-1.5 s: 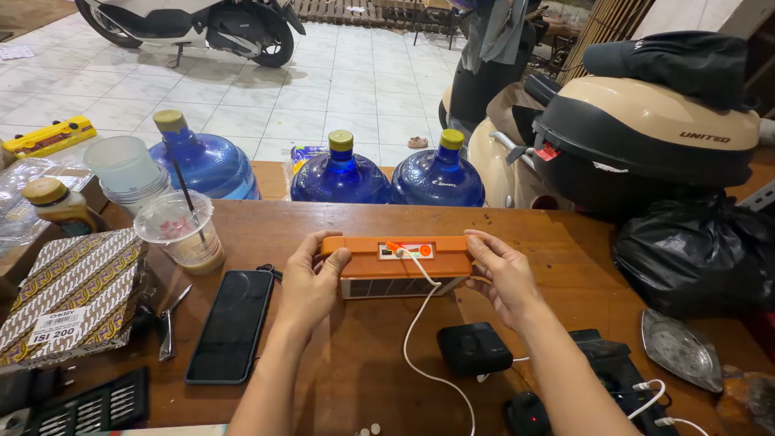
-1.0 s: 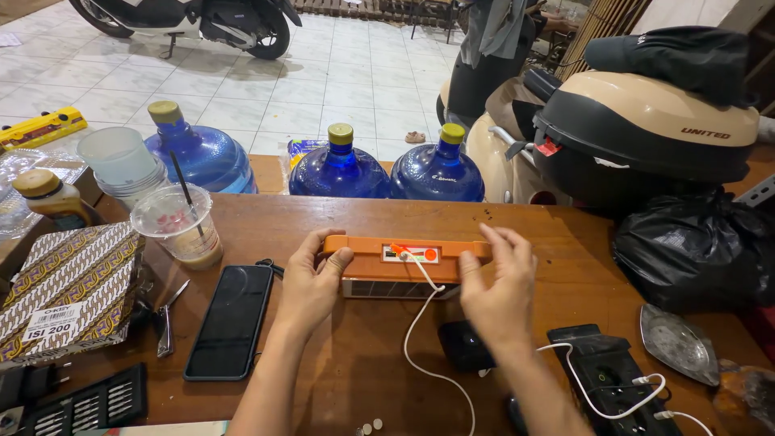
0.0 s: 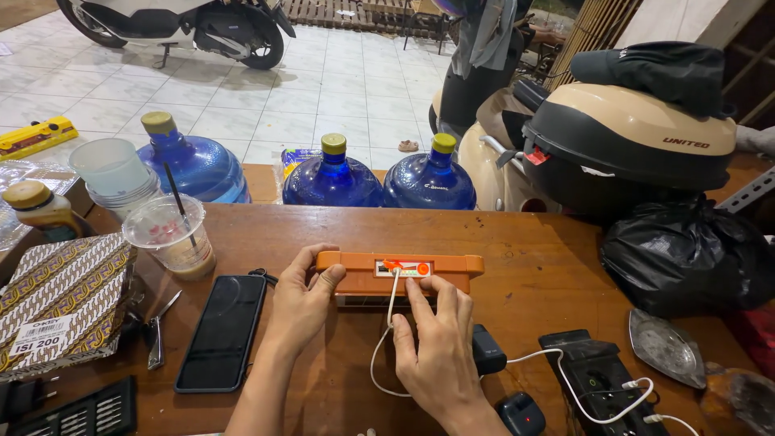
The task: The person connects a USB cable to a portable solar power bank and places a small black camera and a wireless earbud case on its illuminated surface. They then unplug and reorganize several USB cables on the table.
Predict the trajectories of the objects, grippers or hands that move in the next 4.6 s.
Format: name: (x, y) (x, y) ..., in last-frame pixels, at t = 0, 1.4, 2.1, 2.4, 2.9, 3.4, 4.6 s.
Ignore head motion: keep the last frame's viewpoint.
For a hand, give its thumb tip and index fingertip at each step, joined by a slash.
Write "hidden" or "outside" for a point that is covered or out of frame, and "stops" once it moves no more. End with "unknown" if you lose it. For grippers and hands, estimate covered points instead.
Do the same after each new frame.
long white USB cable: (387, 391) (387, 391) (387, 391) (403, 390) stops
right hand: (395, 321)/(413, 284) (400, 323)/(414, 286) (420, 291)/(419, 274) (394, 284)/(404, 271) (390, 278)/(403, 271) (393, 274)/(402, 274) (390, 271)/(407, 274)

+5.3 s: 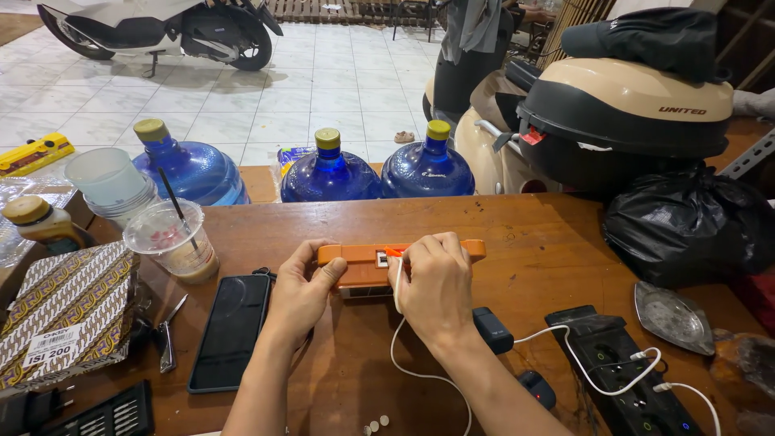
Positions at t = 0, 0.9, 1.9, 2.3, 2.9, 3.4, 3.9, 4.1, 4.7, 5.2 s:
long white USB cable: (411, 373) (407, 363) (396, 362) (395, 356) (434, 353) (440, 370) (419, 379) (447, 319) (471, 375) (471, 375)
left hand: (345, 258)/(342, 247) (353, 254)/(343, 247) (356, 241)/(346, 238) (355, 241)/(346, 236) (349, 241)/(344, 238) (348, 243)/(343, 241) stops
right hand: (390, 259)/(405, 263) (383, 257)/(406, 254) (388, 236)/(404, 236) (387, 228)/(408, 241) (473, 226)/(470, 210) (413, 336)/(409, 324) (410, 354)/(398, 339) (412, 361)/(398, 347) (396, 261)/(387, 243) (385, 258)/(387, 251)

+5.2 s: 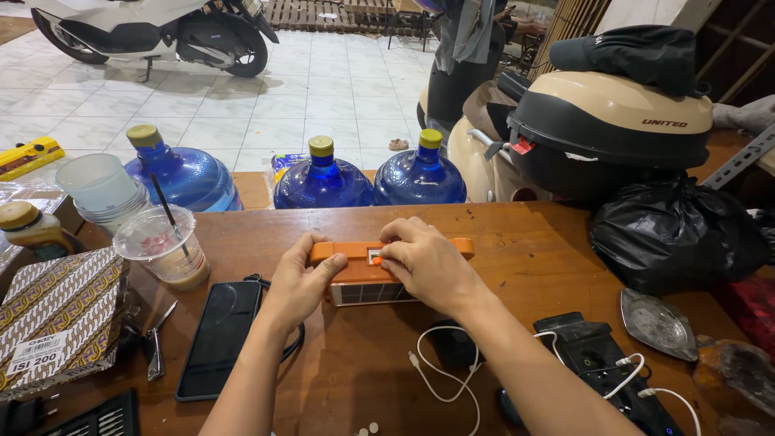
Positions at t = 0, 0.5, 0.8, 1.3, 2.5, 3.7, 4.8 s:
right hand: (381, 265)/(383, 259) (379, 263)/(383, 258) (383, 272)/(380, 261) (378, 265)/(376, 256) (386, 266)/(373, 248) (397, 253)/(406, 245) (455, 225)/(445, 251)

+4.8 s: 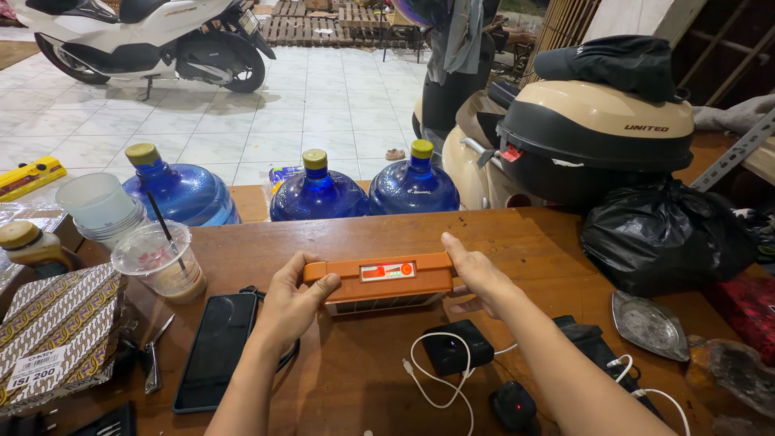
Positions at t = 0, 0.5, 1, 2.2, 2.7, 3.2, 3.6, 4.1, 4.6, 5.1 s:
left hand: (337, 277)/(331, 274) (337, 276)/(334, 270) (340, 274)/(336, 268) (323, 261)/(335, 278) (334, 277)/(342, 282) (340, 304)/(338, 294) (343, 312)/(336, 303) (341, 316)/(336, 316) (343, 331)/(342, 317) (349, 334)/(348, 328)
right hand: (447, 236)/(439, 262) (447, 235)/(440, 261) (450, 237)/(443, 267) (447, 252)/(435, 271) (447, 276)/(448, 257) (446, 293)/(449, 269) (450, 297)/(449, 272) (449, 299)/(451, 279) (447, 316)/(453, 282) (448, 314)/(450, 284)

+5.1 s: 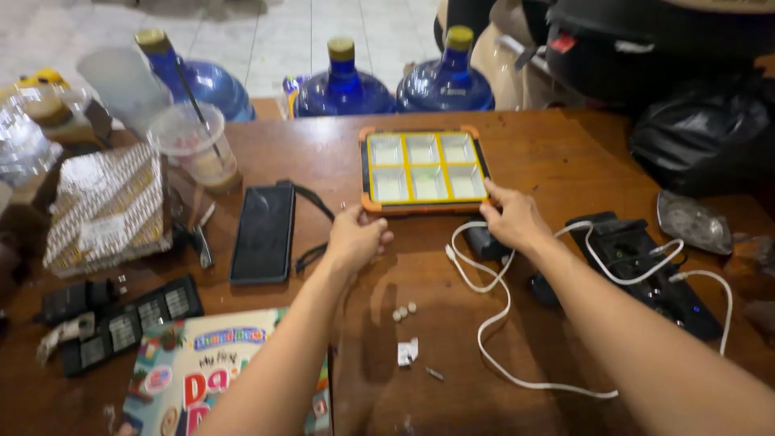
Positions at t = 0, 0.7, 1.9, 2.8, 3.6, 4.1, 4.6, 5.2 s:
long white USB cable: (482, 345) (482, 345) (482, 345) (482, 345) (491, 358) (493, 367) (508, 386) (508, 386)
small black camera-like device: (486, 241) (486, 241) (487, 235) (497, 229) (470, 214) (399, 188) (465, 213) (482, 258)
short white USB cable: (597, 259) (597, 259) (597, 259) (597, 259) (601, 276) (550, 226) (606, 274) (630, 308)
left hand: (385, 222)/(382, 218) (384, 222)/(381, 208) (385, 230)/(369, 207) (440, 240)/(423, 224) (460, 219)/(449, 218) (388, 201)/(398, 197) (465, 243)/(466, 218) (470, 266)/(465, 246)
right hand: (483, 207)/(486, 180) (481, 204)/(485, 177) (493, 242)/(484, 191) (509, 252)/(511, 201) (517, 259)/(522, 205) (546, 236)/(537, 225) (499, 241)/(494, 212) (513, 243)/(498, 221)

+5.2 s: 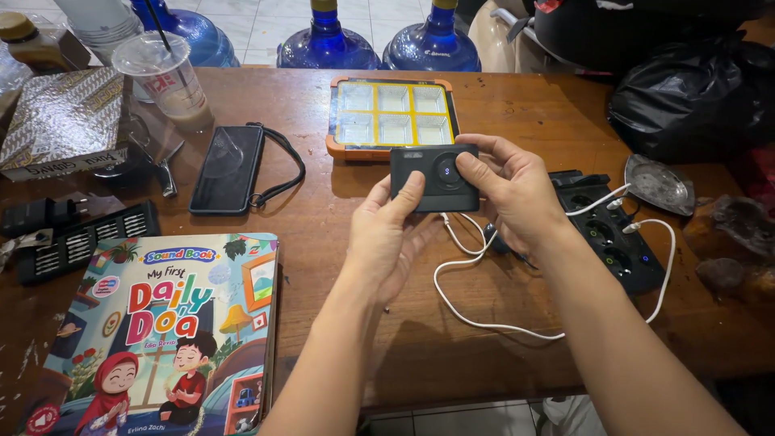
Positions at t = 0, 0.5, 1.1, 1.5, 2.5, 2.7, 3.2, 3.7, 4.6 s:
small black camera-like device: (434, 178) (436, 189) (440, 183) (445, 176) (430, 193) (429, 194) (403, 190) (401, 202) (406, 212)
short white USB cable: (576, 213) (576, 213) (576, 213) (576, 213) (527, 202) (532, 196) (530, 192) (522, 201) (533, 212)
left hand: (415, 176)/(418, 166) (412, 187)/(420, 179) (416, 180)/(424, 172) (412, 172)/(430, 168) (391, 189)/(398, 172) (395, 183)/(419, 165) (380, 176)/(431, 181) (368, 184)/(433, 201) (400, 212)/(429, 198)
right hand: (464, 159)/(454, 143) (478, 168)/(458, 160) (486, 162)/(463, 157) (508, 151)/(473, 161) (456, 174)/(439, 176) (462, 167)/(448, 163) (453, 176)/(440, 167) (457, 198)/(449, 191) (429, 193)/(427, 181)

